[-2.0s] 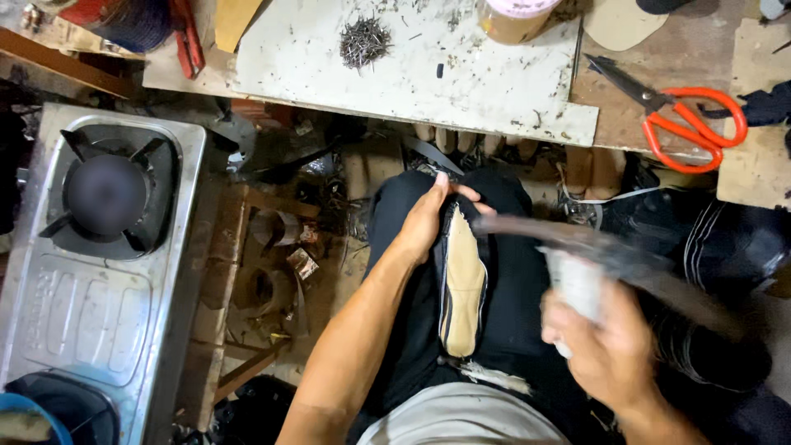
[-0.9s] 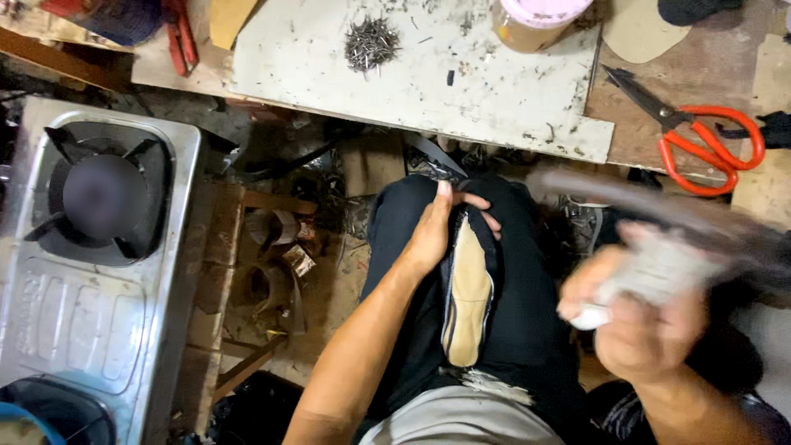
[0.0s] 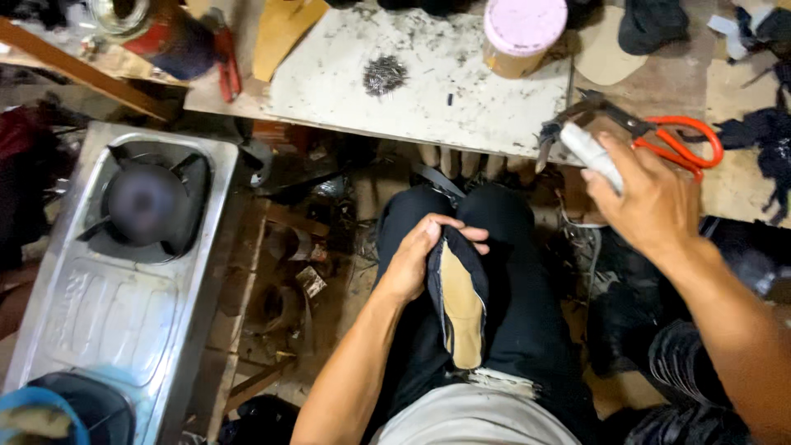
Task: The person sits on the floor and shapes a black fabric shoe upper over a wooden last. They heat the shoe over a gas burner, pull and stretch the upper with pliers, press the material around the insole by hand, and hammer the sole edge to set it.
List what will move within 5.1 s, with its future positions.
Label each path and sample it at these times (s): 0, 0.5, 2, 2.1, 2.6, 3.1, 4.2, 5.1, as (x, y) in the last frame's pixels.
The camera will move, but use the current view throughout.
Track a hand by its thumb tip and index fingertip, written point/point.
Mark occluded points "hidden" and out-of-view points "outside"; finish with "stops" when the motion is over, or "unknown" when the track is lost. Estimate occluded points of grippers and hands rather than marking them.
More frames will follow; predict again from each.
black shoe upper on wooden last: (459, 294) (434, 294) (502, 330) (508, 332) (543, 328) (545, 327) (441, 294) (452, 321)
metal pliers with white wrapped handles: (497, 379) (497, 379) (497, 379) (497, 379) (497, 379) (497, 379) (494, 368) (512, 352)
left hand: (437, 218)/(467, 222) (375, 234)/(414, 221) (503, 375)/(486, 260) (508, 370)/(491, 257) (535, 364)/(545, 258) (544, 349)/(559, 276) (436, 253)/(430, 206) (444, 256)/(463, 256)
right hand: (585, 181)/(602, 141) (525, 275)/(526, 247) (510, 349)/(494, 264) (519, 351)/(501, 266) (545, 356)/(535, 286) (547, 343)/(546, 301) (501, 377)/(502, 359) (526, 373)/(500, 349)

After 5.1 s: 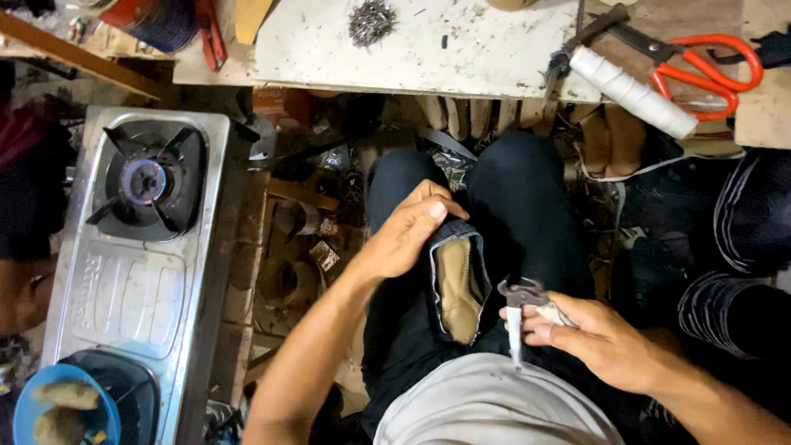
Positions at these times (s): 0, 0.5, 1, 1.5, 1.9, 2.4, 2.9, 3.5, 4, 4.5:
black shoe upper on wooden last: (457, 279) (479, 284) (474, 280) (480, 266) (471, 279) (471, 278) (457, 273) (461, 274) (466, 271) (483, 277)
metal pliers with white wrapped handles: (524, 309) (529, 268) (510, 250) (519, 245) (509, 249) (510, 247) (561, 225) (418, 40) (524, 270) (529, 268)
left hand: (444, 211)/(466, 211) (474, 207)/(489, 220) (465, 199)/(482, 218) (495, 267)/(478, 195) (477, 259)/(473, 203) (477, 256)/(478, 206) (450, 242)/(454, 202) (466, 245)/(457, 202) (472, 252)/(462, 206) (488, 270)/(487, 214)
right hand: (539, 329)/(511, 307) (549, 293)/(519, 252) (540, 272)/(509, 222) (563, 272)/(532, 216) (562, 277)/(521, 224) (565, 275)/(527, 225) (572, 257)/(550, 200) (430, 64)/(438, 57) (523, 285)/(518, 287) (519, 281)/(522, 289)

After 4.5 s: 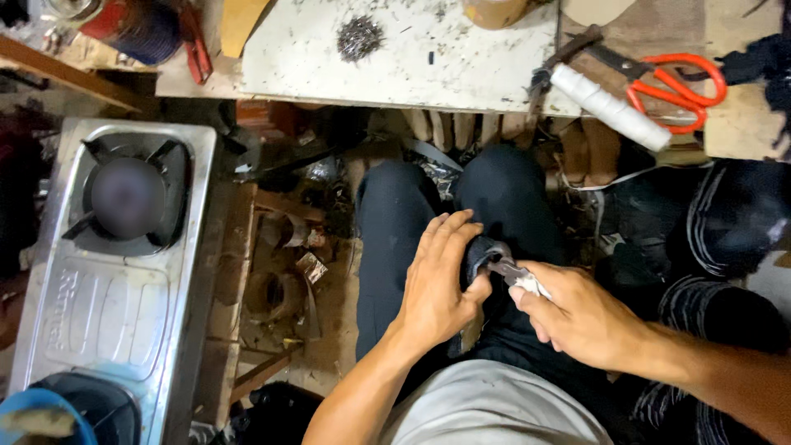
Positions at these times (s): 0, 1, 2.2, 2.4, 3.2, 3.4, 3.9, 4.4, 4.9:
black shoe upper on wooden last: (475, 287) (503, 245) (470, 203) (471, 201) (474, 198) (474, 200) (457, 208) (463, 213) (468, 208)
metal pliers with white wrapped handles: (519, 277) (576, 264) (480, 247) (474, 240) (517, 230) (506, 228) (492, 246) (460, 282) (464, 270)
left hand: (480, 279)/(477, 225) (491, 306)/(473, 246) (447, 246)/(448, 201) (445, 250)/(445, 201) (456, 218)/(464, 185) (450, 221)/(459, 183) (422, 227)/(427, 199) (419, 268)/(422, 234) (437, 247)/(438, 217)
right hand: (510, 290)/(512, 298) (570, 264)/(553, 253) (484, 260)/(475, 234) (489, 261)/(483, 233) (519, 249)/(513, 223) (499, 233)/(510, 228) (488, 259)/(487, 262) (465, 301)/(456, 286) (480, 292)/(483, 279)

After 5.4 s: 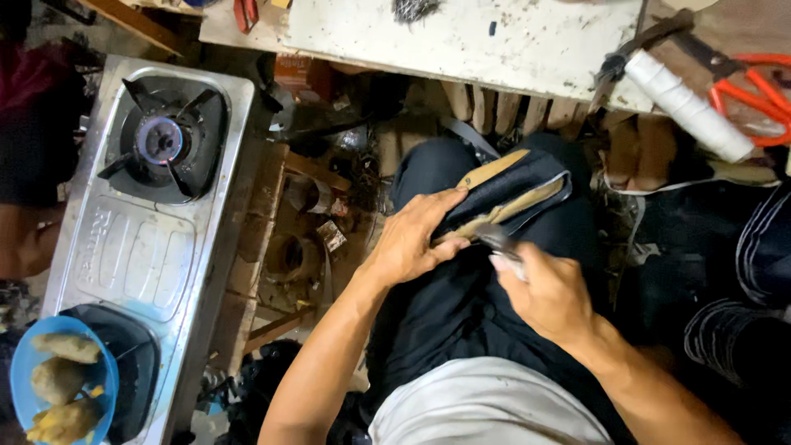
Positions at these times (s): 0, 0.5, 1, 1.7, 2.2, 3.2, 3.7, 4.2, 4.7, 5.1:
black shoe upper on wooden last: (497, 198) (494, 198) (500, 197) (531, 177) (495, 186) (503, 180) (518, 177) (519, 178) (525, 180) (526, 173)
metal pliers with white wrapped handles: (504, 251) (522, 228) (472, 244) (487, 303) (513, 275) (503, 239) (503, 235) (543, 234) (541, 230) (551, 224)
left hand: (460, 248)/(461, 190) (461, 245)/(460, 188) (458, 247)/(464, 187) (541, 195)/(536, 146) (454, 231)/(455, 186) (452, 234)/(471, 196) (485, 207)/(492, 163) (477, 218)/(496, 165) (486, 219)/(505, 172) (513, 192)/(519, 136)
right hand: (499, 256)/(514, 248) (520, 240)/(531, 235) (483, 267)/(497, 264) (489, 311)/(497, 307) (511, 290)/(509, 292) (509, 260)/(508, 217) (503, 251)/(508, 221) (539, 246)/(528, 224) (545, 253)/(546, 218) (554, 237)/(559, 221)

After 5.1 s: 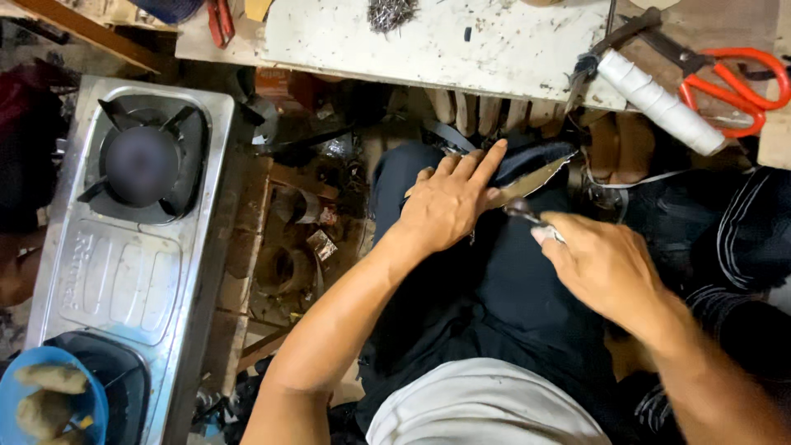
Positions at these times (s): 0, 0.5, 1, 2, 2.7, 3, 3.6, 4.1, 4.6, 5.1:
black shoe upper on wooden last: (509, 176) (511, 171) (494, 177) (486, 177) (483, 180) (486, 193) (491, 259) (443, 256) (215, 203) (114, 208)
metal pliers with white wrapped handles: (536, 224) (526, 200) (536, 191) (483, 214) (567, 190) (618, 189) (600, 269) (525, 353) (543, 273) (521, 275)
left hand: (497, 194)/(499, 139) (489, 197)/(494, 138) (450, 209)/(447, 159) (417, 208)/(426, 176) (416, 204)/(426, 177) (405, 211)/(419, 183) (415, 239)/(411, 186) (424, 310)/(458, 215) (220, 212)/(232, 212) (125, 190)/(108, 195)
right hand: (539, 237)/(543, 221) (530, 218)/(546, 222) (528, 199)/(541, 207) (485, 231)/(501, 236) (552, 190)/(554, 195) (592, 189)/(598, 173) (575, 312)/(569, 254) (541, 283)/(496, 302) (523, 274)/(513, 267) (503, 283)/(497, 273)

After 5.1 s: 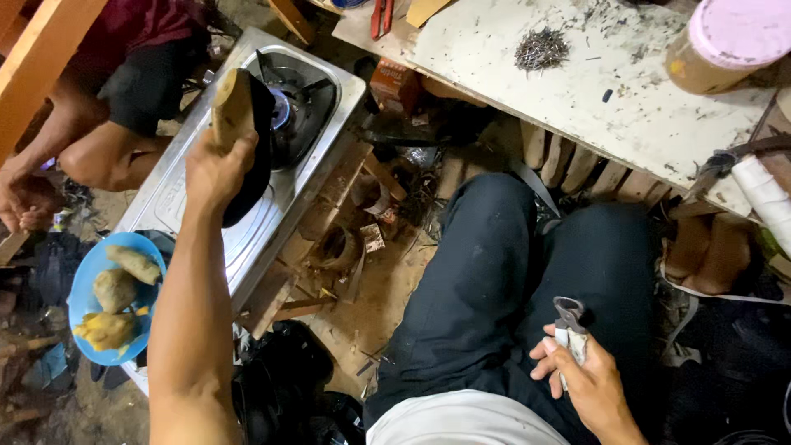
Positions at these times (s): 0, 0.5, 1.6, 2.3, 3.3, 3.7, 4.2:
black shoe upper on wooden last: (242, 142) (540, 308) (581, 362) (566, 359) (549, 348) (569, 346) (569, 345)
metal pliers with white wrapped handles: (570, 337) (603, 303) (646, 369) (621, 382) (588, 348) (619, 337) (612, 340)
left hand: (259, 131)/(240, 130) (500, 284)/(526, 268) (596, 293)/(615, 300) (579, 290)/(599, 301) (545, 264)/(569, 279) (586, 331)/(610, 260) (599, 309)/(624, 269)
right hand: (550, 338)/(544, 327) (559, 304)/(569, 284) (624, 375)/(618, 391) (617, 390)/(612, 405) (592, 362)/(588, 368) (622, 364)/(615, 327) (612, 359)/(622, 314)

